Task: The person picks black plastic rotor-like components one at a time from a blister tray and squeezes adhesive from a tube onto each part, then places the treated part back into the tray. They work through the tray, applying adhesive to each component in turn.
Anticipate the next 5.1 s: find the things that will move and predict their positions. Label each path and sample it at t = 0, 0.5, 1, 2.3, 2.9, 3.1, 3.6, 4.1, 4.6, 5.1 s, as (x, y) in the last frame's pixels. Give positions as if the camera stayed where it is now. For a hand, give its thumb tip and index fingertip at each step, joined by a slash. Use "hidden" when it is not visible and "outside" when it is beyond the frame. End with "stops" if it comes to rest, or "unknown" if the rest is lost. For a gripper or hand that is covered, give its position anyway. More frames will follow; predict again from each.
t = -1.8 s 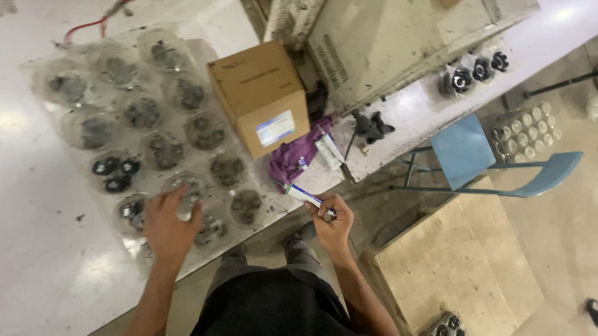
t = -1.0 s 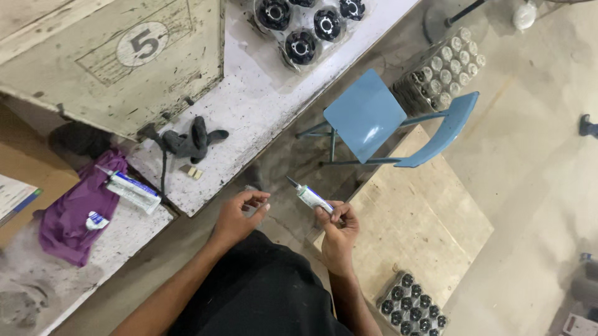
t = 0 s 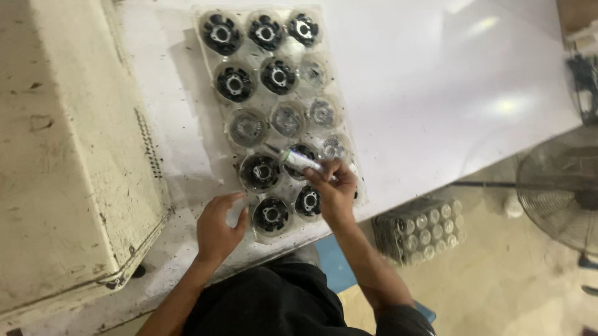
blue and white adhesive tube: (304, 163) (341, 108) (339, 116) (359, 189) (358, 191) stops
black rotor with metal hub: (261, 172) (261, 172) (261, 181) (356, 209) (351, 202) (352, 202) (354, 203) (354, 202) (354, 204) (343, 202)
left hand: (245, 206)/(239, 192) (259, 188)/(251, 183) (269, 186)/(245, 184) (341, 206)/(343, 183) (337, 195)/(339, 176) (338, 194)/(340, 176) (339, 195)/(342, 177) (337, 193)/(340, 176) (336, 194)/(338, 176) (312, 197)/(319, 176)
right hand: (309, 174)/(327, 180) (350, 114)/(367, 112) (347, 122)/(362, 122) (362, 192)/(378, 200) (363, 191)/(381, 204) stops

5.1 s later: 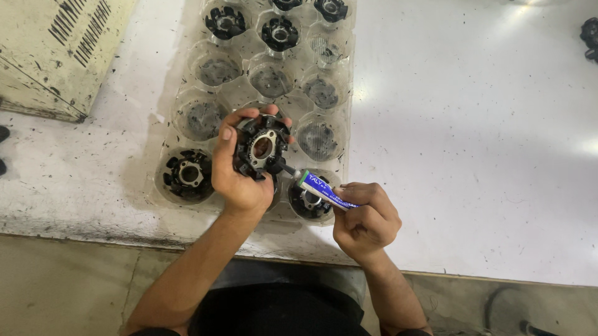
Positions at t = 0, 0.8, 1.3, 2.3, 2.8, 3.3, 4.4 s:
blue and white adhesive tube: (324, 190) (329, 194) (329, 194) (342, 185) (336, 189) (353, 189) (319, 216)
black rotor with metal hub: (262, 147) (266, 158) (267, 157) (210, 119) (203, 120) stops
black rotor with metal hub: (189, 175) (189, 175) (189, 175) (189, 175) (189, 175) (219, 171) (260, 181)
left hand: (227, 131)/(254, 114) (234, 144)/(261, 129) (233, 141)/(264, 129) (209, 96)/(217, 92) (207, 201)/(187, 183) (211, 188)/(213, 156) (251, 179)/(270, 155)
right hand: (331, 197)/(351, 220) (335, 199)/(354, 226) (334, 200)/(354, 226) (344, 192)/(366, 215) (340, 198)/(359, 217) (354, 203)/(377, 214) (321, 220)/(343, 242)

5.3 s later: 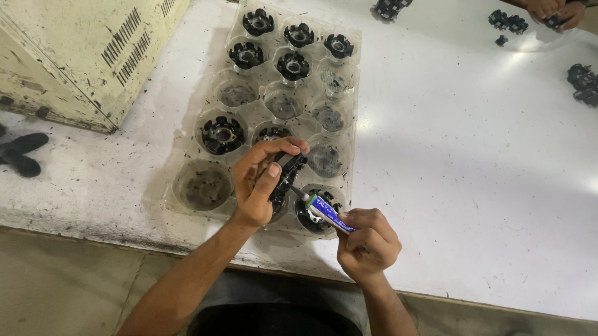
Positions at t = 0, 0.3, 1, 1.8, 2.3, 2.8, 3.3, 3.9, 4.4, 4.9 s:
blue and white adhesive tube: (328, 213) (328, 214) (338, 219) (330, 222) (359, 221) (361, 218) (365, 171) (338, 157) (330, 184) (329, 180)
black rotor with metal hub: (285, 175) (284, 175) (274, 178) (277, 183) (203, 161) (214, 187) (204, 187) stops
black rotor with metal hub: (273, 136) (273, 136) (273, 136) (273, 136) (273, 136) (273, 136) (273, 136) (266, 95) (282, 133) (288, 139)
left hand: (276, 166)/(293, 151) (271, 164)/(288, 149) (243, 166)/(269, 153) (246, 165)/(274, 158) (172, 147)/(195, 139) (207, 170)/(207, 163) (293, 159)/(275, 144) (254, 105)/(259, 70) (268, 116)/(290, 107) (276, 125)/(296, 115)
right hand: (335, 220)/(353, 242) (337, 222)/(353, 244) (337, 222)/(360, 246) (335, 227)/(357, 252) (356, 228)/(377, 248) (361, 224)/(380, 244) (369, 178)/(384, 189) (338, 170)/(358, 183) (336, 192)/(354, 211) (334, 190)/(351, 209)

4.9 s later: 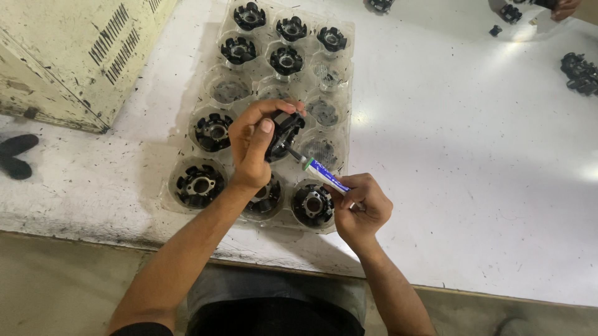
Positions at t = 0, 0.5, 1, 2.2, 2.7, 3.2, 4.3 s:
blue and white adhesive tube: (324, 175) (325, 180) (328, 184) (334, 192) (336, 195) (336, 203) (328, 197)
black rotor with metal hub: (282, 135) (283, 140) (284, 141) (277, 153) stops
left hand: (269, 122)/(289, 111) (273, 127)/(293, 117) (271, 127)/(291, 115) (247, 138)/(272, 131) (248, 136)/(277, 130) (237, 135)/(267, 120) (237, 138)/(262, 122)
right hand: (330, 185)/(347, 204) (336, 190)/(349, 207) (336, 191)/(351, 209) (338, 196)/(359, 222) (338, 200)/(361, 226) (335, 212)/(361, 235) (330, 208)/(351, 230)

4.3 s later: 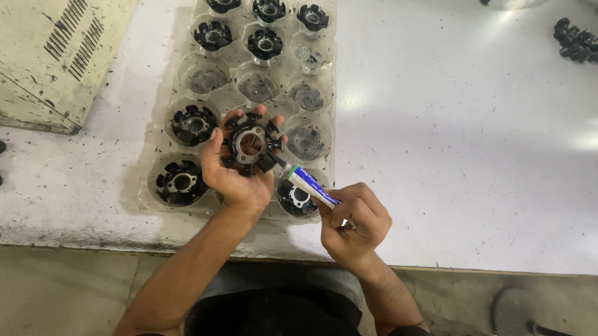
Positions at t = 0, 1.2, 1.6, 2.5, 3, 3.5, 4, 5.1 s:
blue and white adhesive tube: (313, 187) (343, 180) (356, 168) (322, 190) (330, 196) (325, 223) (323, 215) (323, 211)
black rotor with metal hub: (250, 144) (259, 129) (254, 130) stops
black rotor with metal hub: (246, 187) (246, 187) (246, 187) (227, 134) (234, 139) (260, 176) (264, 176) (251, 174)
left hand: (213, 131)/(238, 111) (251, 149)/(250, 145) (233, 200)/(232, 187) (202, 129)/(217, 100) (197, 139)/(226, 100) (248, 179)/(264, 150) (267, 182)/(277, 152) (218, 175)/(244, 148)
right hand: (316, 197)/(338, 219) (343, 189)/(366, 207) (363, 178)/(379, 192) (325, 202)/(349, 215) (330, 203)/(353, 221) (326, 225)/(351, 246) (330, 218)/(350, 242) (328, 217)/(350, 239)

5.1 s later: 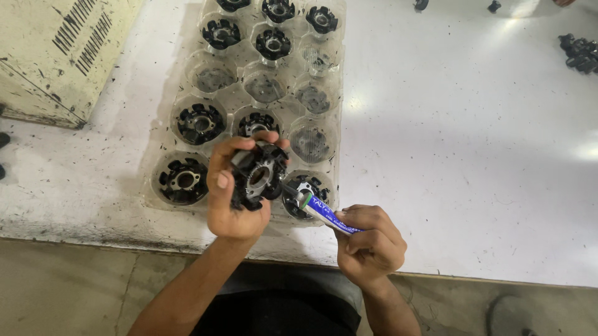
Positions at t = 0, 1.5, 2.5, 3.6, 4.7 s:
blue and white adhesive tube: (328, 215) (341, 214) (371, 203) (318, 153) (315, 164)
black rotor with metal hub: (258, 175) (252, 163) (250, 186) stops
black rotor with metal hub: (305, 195) (305, 195) (305, 195) (265, 108) (268, 125)
left hand: (224, 176)/(252, 149) (218, 147)/(251, 137) (315, 178)/(314, 181) (251, 80)/(276, 76) (259, 104)/(280, 95)
right hand: (332, 221)/(354, 244) (338, 219)/(361, 241) (373, 212)/(393, 237) (320, 161)/(342, 180) (320, 172)/(336, 189)

